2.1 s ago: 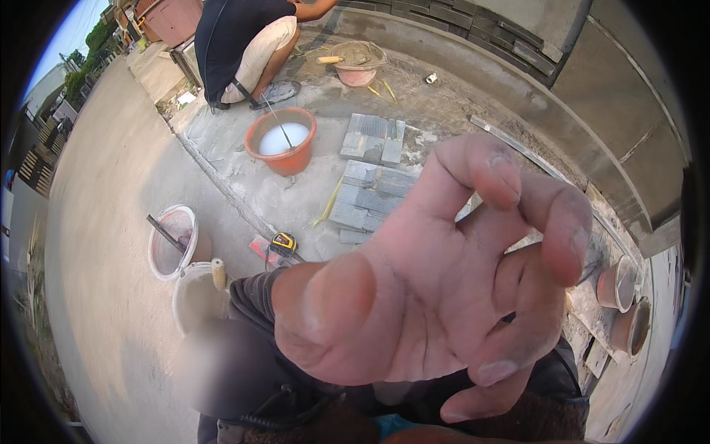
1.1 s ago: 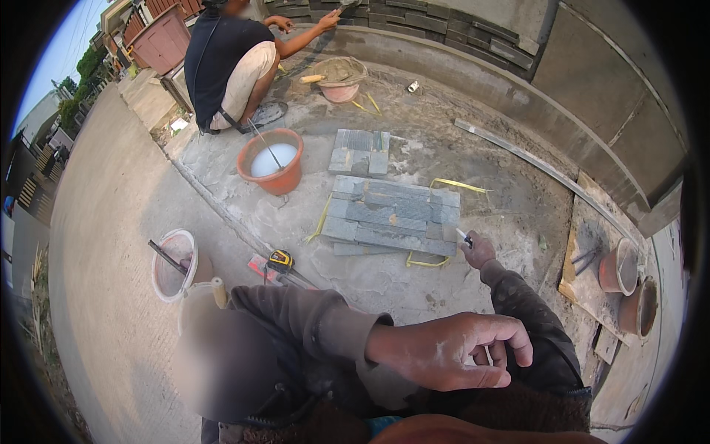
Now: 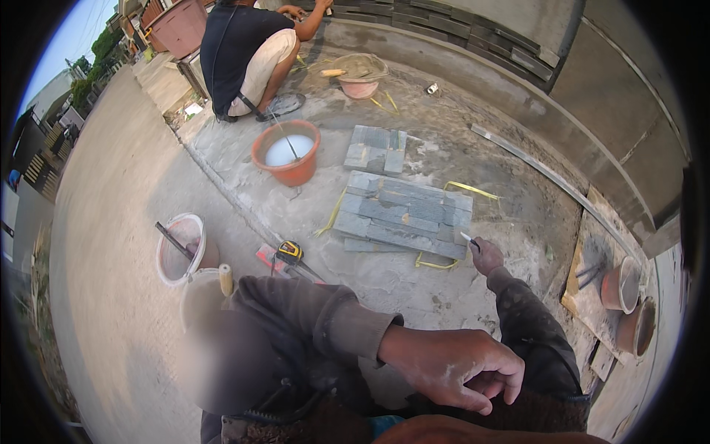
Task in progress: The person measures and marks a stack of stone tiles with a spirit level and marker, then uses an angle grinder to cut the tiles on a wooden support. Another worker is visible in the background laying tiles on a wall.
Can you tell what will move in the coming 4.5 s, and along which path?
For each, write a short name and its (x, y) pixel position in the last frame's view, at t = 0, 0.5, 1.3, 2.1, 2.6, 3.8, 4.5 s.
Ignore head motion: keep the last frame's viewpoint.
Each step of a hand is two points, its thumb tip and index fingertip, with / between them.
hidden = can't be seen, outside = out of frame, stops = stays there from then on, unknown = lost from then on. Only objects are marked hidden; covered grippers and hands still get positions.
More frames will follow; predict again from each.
black marker with white cap: (470, 241) (471, 241) (473, 240) (478, 241) (475, 246) (488, 237) (446, 245)
left hand: (480, 412)/(498, 397) (481, 404)/(499, 396) (465, 395)/(485, 401) (461, 414)/(458, 399) (457, 411)/(449, 395) (403, 325)/(409, 322) (309, 213)/(303, 220)
right hand: (471, 245)/(474, 247) (472, 245)/(475, 246) (474, 246)/(476, 246) (481, 247)/(483, 247) (481, 253)/(481, 251) (489, 241)/(490, 240) (446, 250)/(449, 248)

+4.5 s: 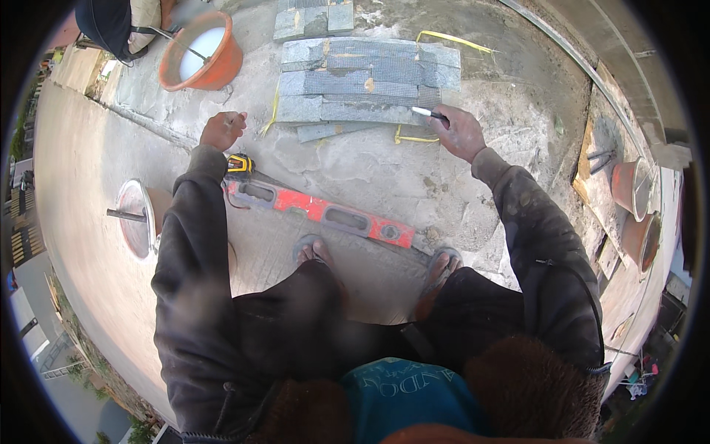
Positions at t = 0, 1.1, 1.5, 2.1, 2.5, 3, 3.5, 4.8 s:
black marker with white cap: (430, 114) (460, 92) (457, 91) (454, 91) (530, 25) hidden hidden hidden
left hand: (245, 115)/(243, 125) (290, 103)/(290, 98) (289, 106)/(288, 98) (279, 108)/(285, 99) (274, 106)/(276, 94) (217, 28)/(210, 41) (234, 86)/(233, 83) (239, 96)/(239, 93)
right hand: (431, 121)/(434, 118) (448, 99)/(457, 104) (447, 99)/(456, 103) (446, 98)/(453, 100) (510, 28)/(514, 33) unknown

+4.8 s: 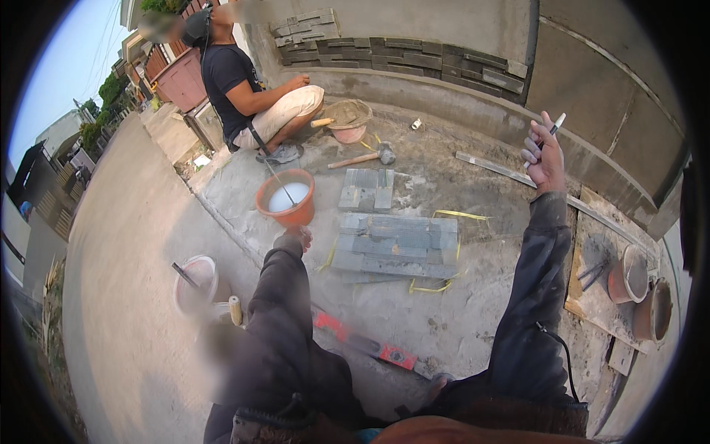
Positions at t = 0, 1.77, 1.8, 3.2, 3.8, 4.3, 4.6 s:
black marker with white cap: (554, 129) (549, 115) (548, 114) (549, 114) (550, 115) (550, 114) (496, 150)
right hand: (533, 124)/(542, 114) (524, 116)/(531, 101) (524, 116)/(532, 100) (528, 109)/(530, 97) (530, 112)/(534, 97) (538, 107)/(534, 95) (518, 127)/(518, 125)

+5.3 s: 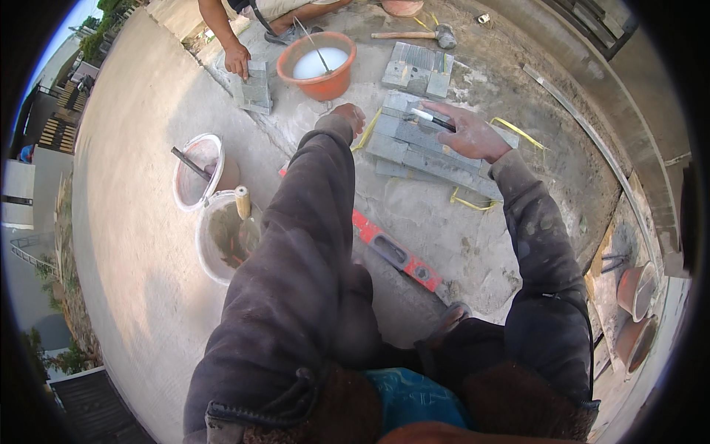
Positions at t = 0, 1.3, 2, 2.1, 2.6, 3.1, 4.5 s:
black marker with white cap: (433, 120) (417, 134) (509, 141) (526, 164) (517, 165) (526, 147) (610, 27)
left hand: (360, 124)/(362, 121) (357, 123)/(358, 120) (367, 107)/(374, 100) (378, 123)/(379, 112) (382, 123)/(374, 121) (381, 121)/(380, 128) (374, 131)/(367, 119)
right hand: (440, 137)/(426, 105) (430, 156)/(401, 118) (501, 157)/(505, 153) (517, 173)/(521, 173) (506, 170)/(510, 172) (517, 152)/(524, 153) unknown

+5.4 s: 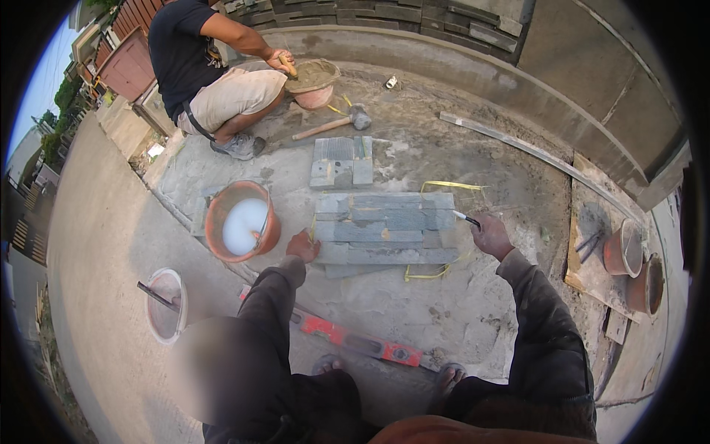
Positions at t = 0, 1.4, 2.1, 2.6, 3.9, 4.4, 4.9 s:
black marker with white cap: (468, 219) (471, 237) (469, 246) stops
right hand: (472, 227)/(474, 225) (479, 245)/(478, 242) (481, 252)/(480, 249) stops

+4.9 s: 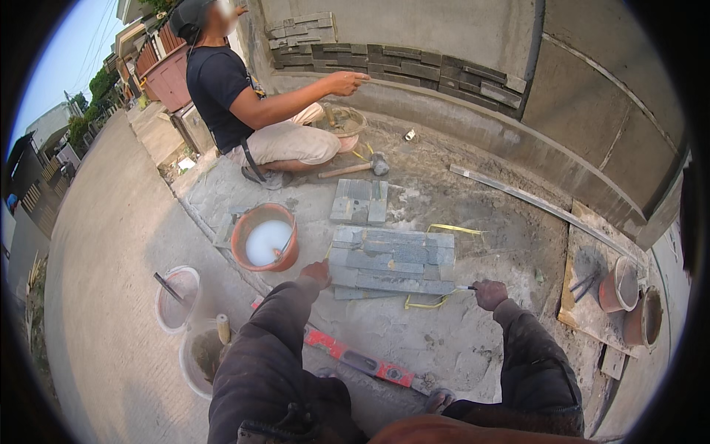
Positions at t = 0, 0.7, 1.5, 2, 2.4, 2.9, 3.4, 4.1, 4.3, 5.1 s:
black marker with white cap: (467, 287) (467, 287) (467, 289) (466, 288) (465, 289) (472, 270) (457, 257) (464, 258) (478, 268) (530, 356)
large gray mesh-backed stone tile panel: (393, 259) (393, 259) (393, 259) (393, 259) (393, 259) (393, 259) (391, 264) (393, 271) (403, 283) (468, 357)
left hand: (330, 278)/(324, 261) (331, 278)/(324, 261) (329, 277)/(324, 263) (330, 279)/(324, 263) (328, 280)/(323, 264) (322, 275)/(315, 259) (337, 255)/(334, 260) (334, 257)/(332, 266) (339, 266)/(339, 275) (408, 326)/(408, 328)
right hand: (477, 293)/(477, 290) (476, 292)/(476, 290) (476, 294)/(475, 291) (476, 293)/(475, 291) (475, 294)/(474, 291) (470, 276)/(472, 277) (451, 260)/(456, 268) (452, 262)/(453, 268) (468, 274)/(467, 278) (525, 365)/(520, 372)

